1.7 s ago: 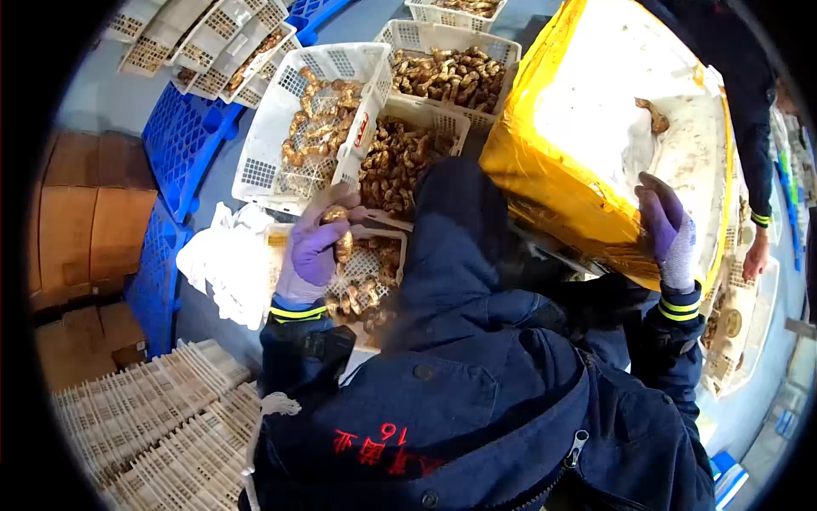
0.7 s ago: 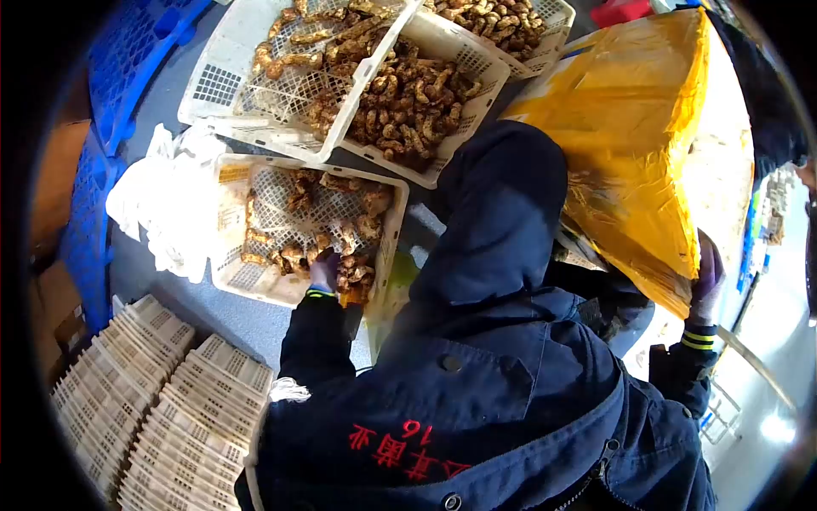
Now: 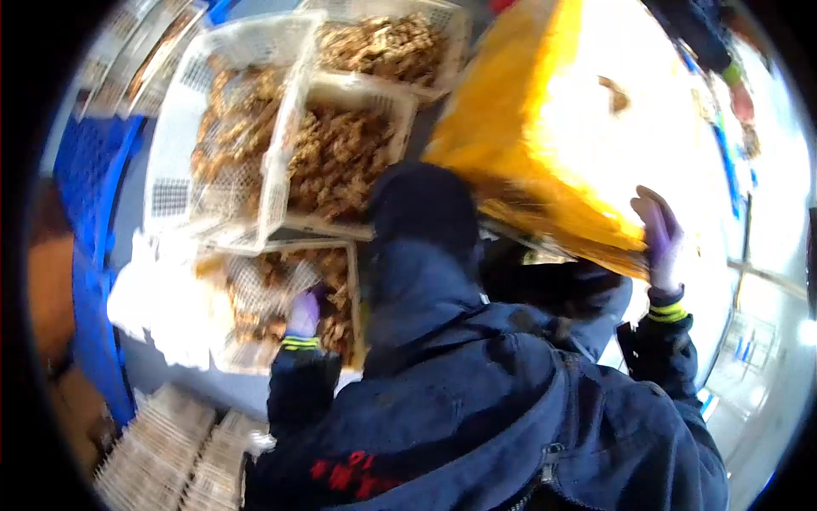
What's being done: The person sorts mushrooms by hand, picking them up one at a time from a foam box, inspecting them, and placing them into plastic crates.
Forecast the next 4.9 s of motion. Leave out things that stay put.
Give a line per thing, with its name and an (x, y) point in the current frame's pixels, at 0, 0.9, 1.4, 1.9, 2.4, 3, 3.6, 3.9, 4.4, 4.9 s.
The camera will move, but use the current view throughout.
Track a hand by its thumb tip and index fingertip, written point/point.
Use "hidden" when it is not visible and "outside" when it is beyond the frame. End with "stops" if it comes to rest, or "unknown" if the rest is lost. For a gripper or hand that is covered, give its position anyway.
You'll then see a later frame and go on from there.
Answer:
slender mushroom with small dark cap: hidden hidden (522, 162) (517, 178) (678, 121) (663, 152) (436, 40) (411, 54) (393, 85) hidden
curved mushroom with round cap: hidden (495, 164) (495, 164) (495, 164) (495, 164) (495, 164) (495, 164) (485, 167) (491, 174) (543, 123)
left hand: (312, 285)/(326, 286) (638, 72)/(622, 48) (644, 71)/(633, 40) (636, 71)/(614, 40) (659, 103)/(644, 76) (674, 172)/(651, 135) (449, 55)/(431, 27) (418, 58)/(402, 32) (412, 77)/(414, 69) (380, 127)/(380, 119)
right hand: (650, 207)/(642, 192) (610, 138)/(593, 137) (546, 161)/(516, 148) (533, 168)/(520, 164) (698, 152)/(670, 148) (704, 198)/(685, 195) (525, 158)/(508, 154) (515, 179)/(509, 175) (512, 180)/(506, 176) (571, 131)/(565, 129)

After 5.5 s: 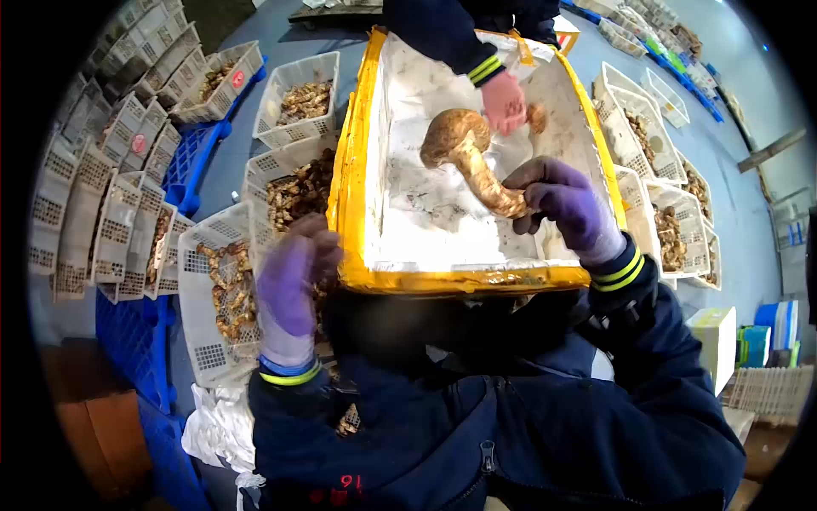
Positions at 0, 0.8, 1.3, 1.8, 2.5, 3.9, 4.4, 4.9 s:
curved mushroom with round cap: (470, 160) (508, 286) (563, 292) (555, 284) (564, 278) hidden hidden hidden
left hand: (297, 240)/(317, 218) (508, 331)/(489, 300) (529, 338)/(511, 344) (502, 310)/(513, 327) (522, 329)/(517, 343) (510, 228)/(502, 223) (354, 197)/(375, 194) (372, 218)/(387, 217)
right hand: (536, 197)/(510, 188) (505, 328)/(497, 311) (565, 285)/(532, 286) (568, 317)/(534, 332) (580, 310)/(552, 313) (678, 232)/(676, 223) (526, 118)/(508, 106) (424, 179)/(420, 170)

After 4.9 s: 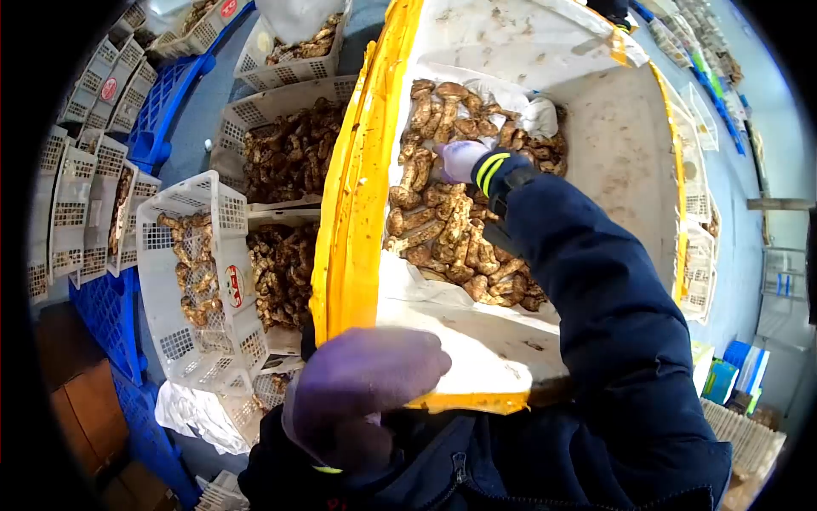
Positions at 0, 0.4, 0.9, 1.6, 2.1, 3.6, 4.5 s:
mushroom with wide flat cap: hidden (487, 180) (703, 437) (597, 420) (633, 409) hidden hidden
left hand: (408, 384)/(432, 370) (418, 381)/(432, 357) (545, 480)/(582, 420) (567, 463)/(569, 429) (543, 447)/(533, 428) (236, 350)/(271, 264) (252, 397)/(286, 299)
right hand: (446, 169)/(441, 154) (464, 156)/(463, 143) (652, 448)/(668, 490) (555, 457)/(550, 441) (601, 453)/(600, 424) (443, 165)/(413, 148) (433, 181)/(422, 172)

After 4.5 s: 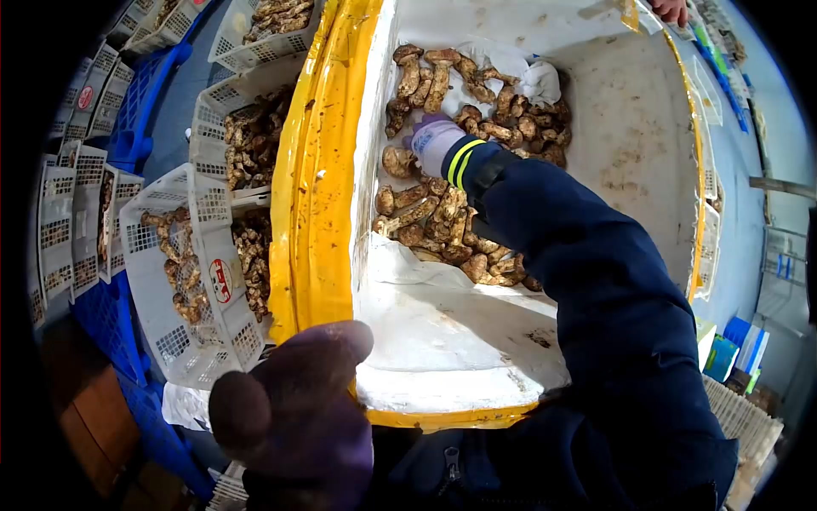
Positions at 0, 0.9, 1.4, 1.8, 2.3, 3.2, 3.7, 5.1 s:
long-stemmed brown mushroom: (403, 161) (717, 432) (753, 403) (648, 288) hidden hidden hidden hidden
thick-stemmed mottled mushroom: hidden hidden hidden hidden hidden (457, 198) (631, 147) (669, 477)
left hand: (220, 457)/(231, 348) outside/(588, 456) (587, 491)/(584, 450) outside/(462, 392) (300, 477)/(342, 304) (280, 481)/(362, 347) (370, 491)/(414, 357) outside/(591, 480)
right hand: (425, 154)/(412, 144) (692, 454)/(668, 460) (707, 431)/(725, 421) (667, 295)/(656, 289) (674, 174)/(640, 132) (477, 213)/(461, 192) (632, 215)/(607, 177) (670, 501)/(641, 497)

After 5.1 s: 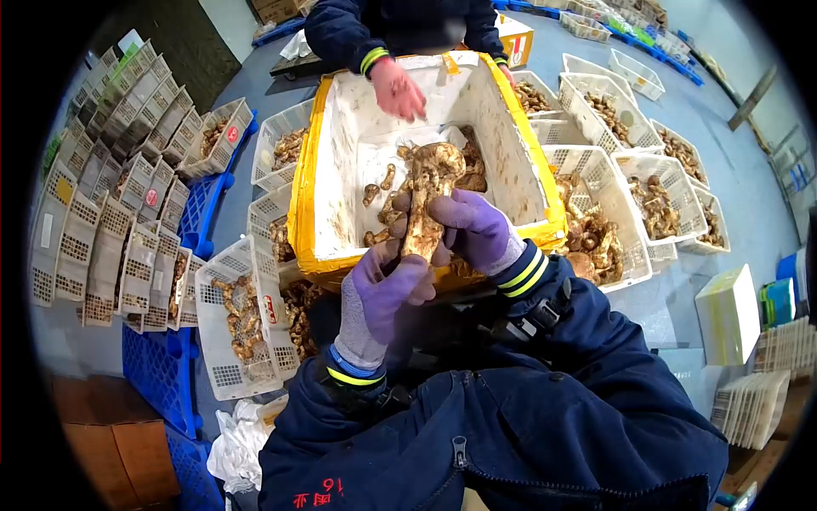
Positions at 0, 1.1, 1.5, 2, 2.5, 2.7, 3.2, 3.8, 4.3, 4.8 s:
thick-stemmed mottled mushroom: (429, 194) (318, 264) (312, 417) hidden hidden hidden hidden hidden hidden hidden
large curved mushroom with broad cap: hidden hidden hidden hidden hidden hidden hidden (396, 159) (340, 135) (438, 68)
white paper sheet: hidden hidden hidden hidden hidden hidden hidden (414, 174) (355, 182) (473, 257)
left hand: (416, 257)/(418, 251) (314, 314)/(323, 297) (308, 429)/(315, 433) (248, 298)/(262, 294) (304, 228)/(319, 218) (309, 234)/(319, 216) (298, 214)/(320, 216) (303, 223)/(313, 209) (354, 206)/(301, 171) (439, 316)/(450, 303)
right hand: (438, 201)/(401, 204) (329, 275)/(329, 270) (393, 157)/(395, 160) (429, 191)/(432, 189) (433, 198)/(434, 195) (439, 200)/(443, 199) (431, 195)/(435, 195) (397, 146)/(395, 148) (409, 121)/(393, 95) (574, 111)/(548, 60)

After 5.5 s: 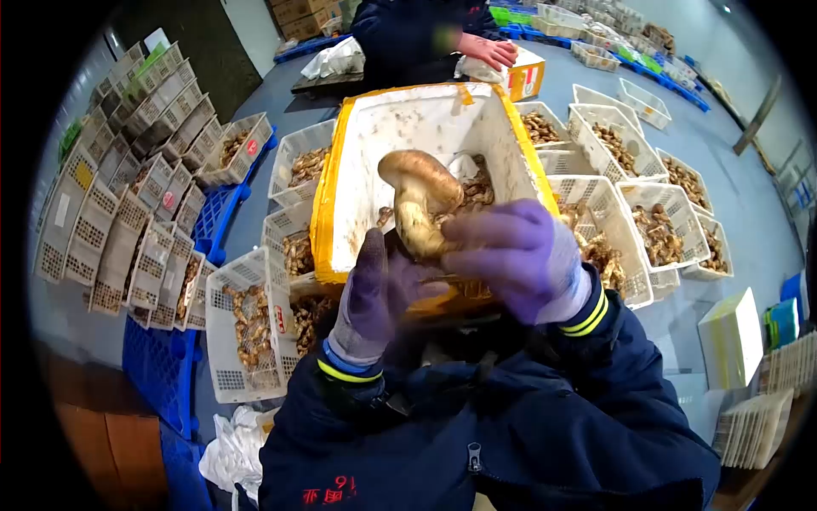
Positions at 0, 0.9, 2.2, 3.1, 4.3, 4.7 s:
large curved mushroom with broad cap: (419, 204) (561, 220) hidden hidden hidden hidden
mushroom with broad brown cap: hidden hidden hidden hidden (409, 220) (444, 211)
left hand: (396, 242)/(430, 223) (473, 260)/(458, 213) (341, 227)/(346, 210) (344, 230)/(345, 215) (425, 266)/(427, 261) (448, 255)/(421, 229)
right hand: (490, 271)/(461, 259) (565, 271)/(559, 270) (458, 114)/(451, 108) (459, 219)/(457, 216) (446, 263)/(446, 253) (437, 243)/(445, 247)

